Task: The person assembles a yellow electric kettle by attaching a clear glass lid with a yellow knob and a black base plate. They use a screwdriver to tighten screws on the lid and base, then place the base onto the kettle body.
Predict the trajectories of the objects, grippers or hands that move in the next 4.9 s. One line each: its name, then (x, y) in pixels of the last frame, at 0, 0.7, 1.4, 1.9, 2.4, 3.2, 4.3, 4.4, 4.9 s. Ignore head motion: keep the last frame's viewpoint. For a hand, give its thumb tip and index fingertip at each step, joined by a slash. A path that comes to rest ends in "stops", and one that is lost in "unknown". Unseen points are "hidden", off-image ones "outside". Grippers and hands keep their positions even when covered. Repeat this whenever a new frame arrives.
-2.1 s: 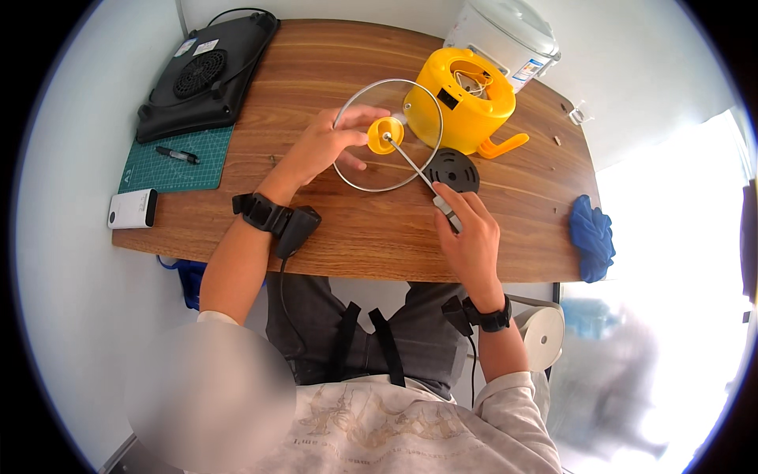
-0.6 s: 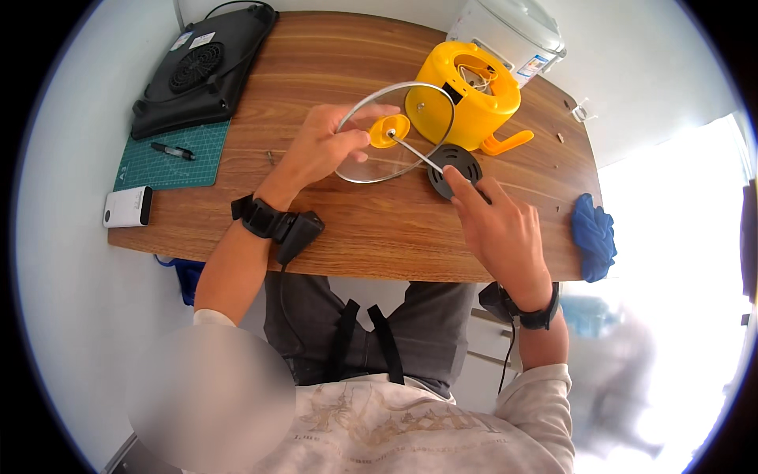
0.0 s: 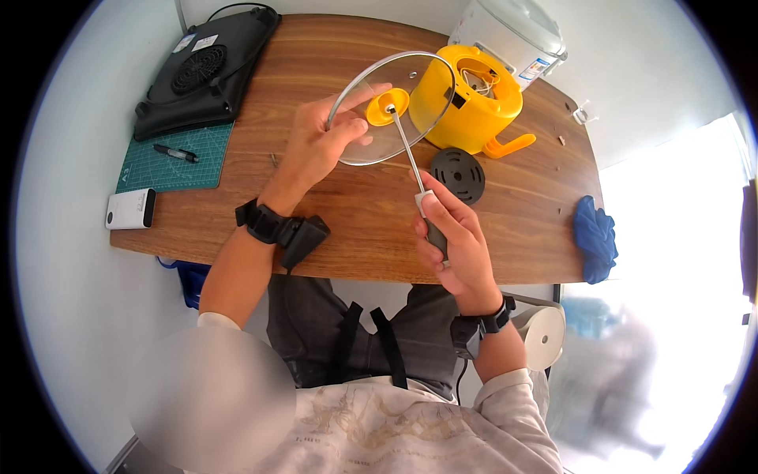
glass lid with yellow knob: (390, 108) (398, 126) (398, 135) (395, 132) (394, 138) (384, 146) (388, 154) (392, 156) (368, 126)
gray-handled screwdriver: (422, 190) (515, 160) (485, 139) (483, 138) (483, 140) (472, 140) (462, 138) (462, 138) (444, 136)
left hand: (361, 124)/(380, 89) (358, 109)/(392, 98) (378, 146)/(386, 111) (377, 132)/(388, 107) (370, 141)/(379, 117) (380, 129)/(392, 132) (389, 131)/(397, 147) (390, 133)/(401, 145) (361, 109)/(378, 114)
right hand: (430, 195)/(414, 175) (477, 156)/(489, 147) (450, 132)/(442, 137) (449, 133)/(443, 138) (446, 136)/(442, 143) (436, 140)/(436, 147) (429, 139)/(433, 146) (430, 139)/(432, 144) (429, 163)/(444, 137)

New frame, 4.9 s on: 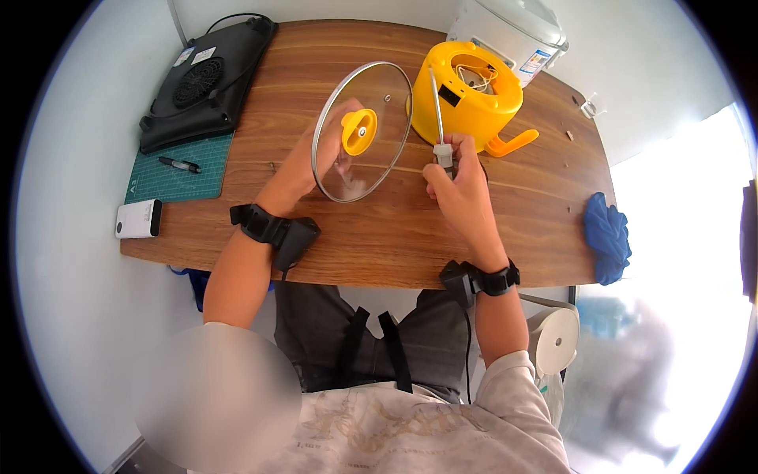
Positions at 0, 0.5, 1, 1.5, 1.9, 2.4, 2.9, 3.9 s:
glass lid with yellow knob: (361, 132) (367, 136) (365, 135) (366, 136) (365, 135) (364, 139) (365, 152) (383, 154)
gray-handled screwdriver: (441, 136) (430, 191) (426, 189) (426, 188) (426, 188) (438, 179) (442, 187) (430, 217)
left hand: (353, 114)/(371, 118) (352, 119)/(366, 114) (348, 114)/(367, 118) (350, 114)/(369, 126) (352, 114)/(370, 124) (358, 129)/(373, 123) (362, 139)/(380, 125) (373, 136)/(377, 130)
right hand: (426, 165)/(441, 138) (438, 215)/(445, 190) (434, 213)/(442, 188) (435, 211)/(442, 186) (436, 211)/(441, 185) (474, 213)/(446, 182) (483, 220)/(449, 184) (431, 243)/(426, 209)

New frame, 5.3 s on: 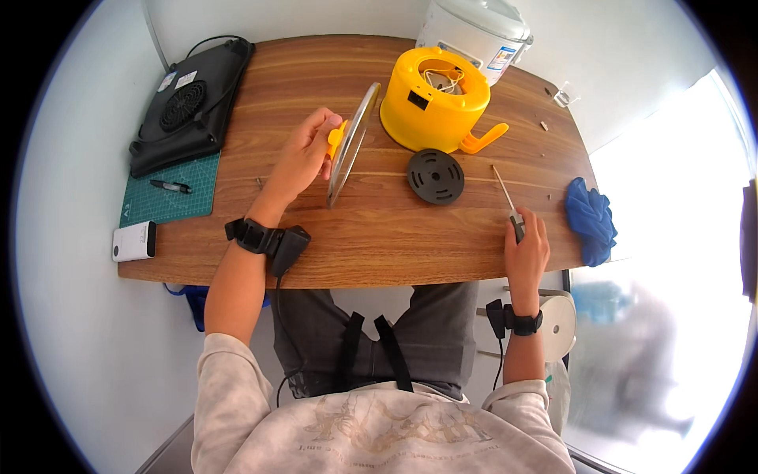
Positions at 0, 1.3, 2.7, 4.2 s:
glass lid with yellow knob: (351, 142) (311, 106) (286, 120) (286, 120)
yellow kettle body: (436, 100) (436, 100) (436, 100) (432, 134)
round black base plate: (435, 177) (435, 177) (435, 177) (448, 224)
left hand: (334, 118)/(343, 135) (304, 93)/(293, 90) (276, 209)/(269, 193) (414, 150)/(410, 117)
right hand: (514, 224)/(520, 210) (503, 219)/(511, 201) (507, 224)/(521, 207) (433, 255)/(453, 219)

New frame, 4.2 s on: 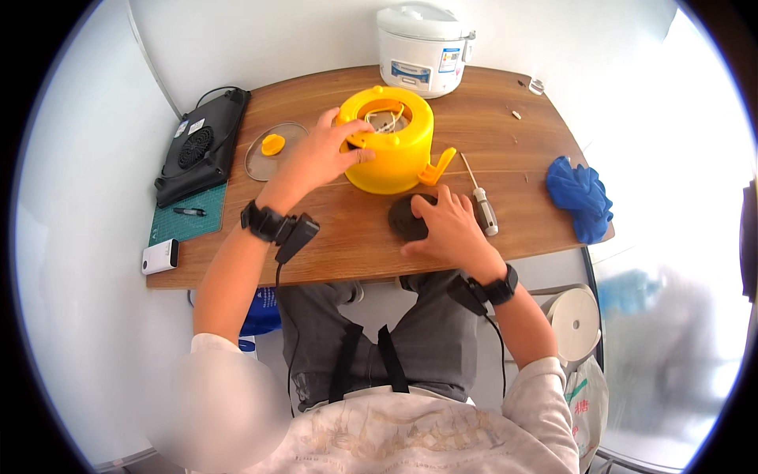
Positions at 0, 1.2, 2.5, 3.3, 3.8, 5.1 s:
yellow kettle body: (386, 140) (385, 179) (398, 180) (378, 185) (374, 176) (369, 180)
round black base plate: (415, 217) (386, 149) (395, 164) (375, 169) (368, 160) (363, 156)
left hand: (371, 156)/(366, 130) (367, 207)/(358, 172) (375, 225)/(374, 192) (359, 174)/(350, 144) (356, 163)/(362, 122) (353, 159)/(354, 115)
right hand: (407, 249)/(422, 213) (381, 175)/(390, 139) (402, 189)/(396, 162) (398, 174)/(383, 163) (381, 162)/(367, 132) (373, 151)/(357, 127)

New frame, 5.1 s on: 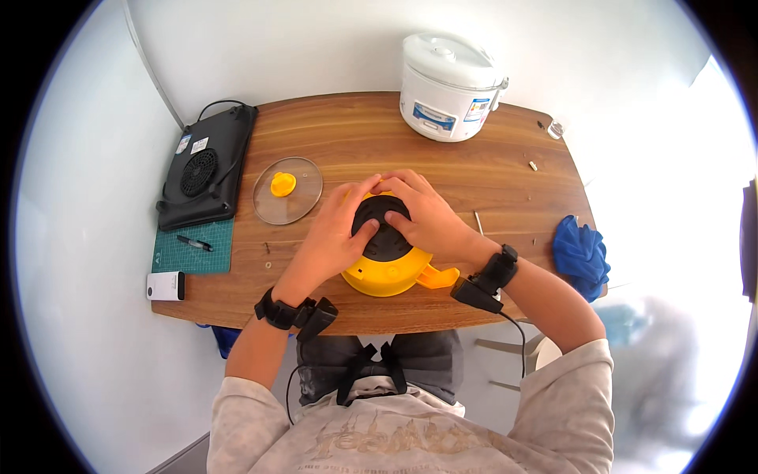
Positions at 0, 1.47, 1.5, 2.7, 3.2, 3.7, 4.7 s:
small metal washer: (268, 264) (268, 264) (268, 264) (349, 236) hidden hidden (372, 226)
left hand: (371, 224)/(375, 177) (265, 243)/(256, 235) (266, 245)/(255, 238) (340, 246)/(338, 239) (374, 233)/(374, 226) (372, 251)/(375, 233) (275, 225)/(273, 213)
right hand: (391, 217)/(377, 191) (432, 197)/(431, 176) (440, 200)/(439, 177) (484, 269)/(485, 255) stops

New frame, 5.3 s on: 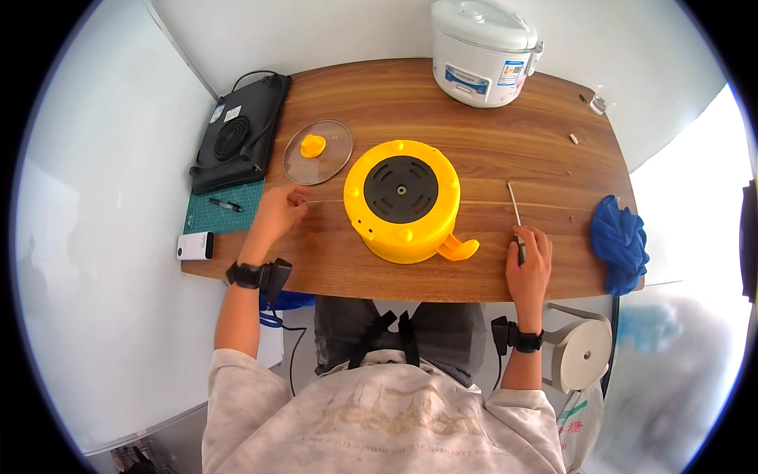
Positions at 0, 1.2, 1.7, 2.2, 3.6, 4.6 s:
left hand: (305, 202)/(306, 195) (394, 190)/(395, 183) (393, 190)/(397, 183) (395, 192)/(399, 185) (391, 193)/(402, 178) (397, 189)/(398, 182)

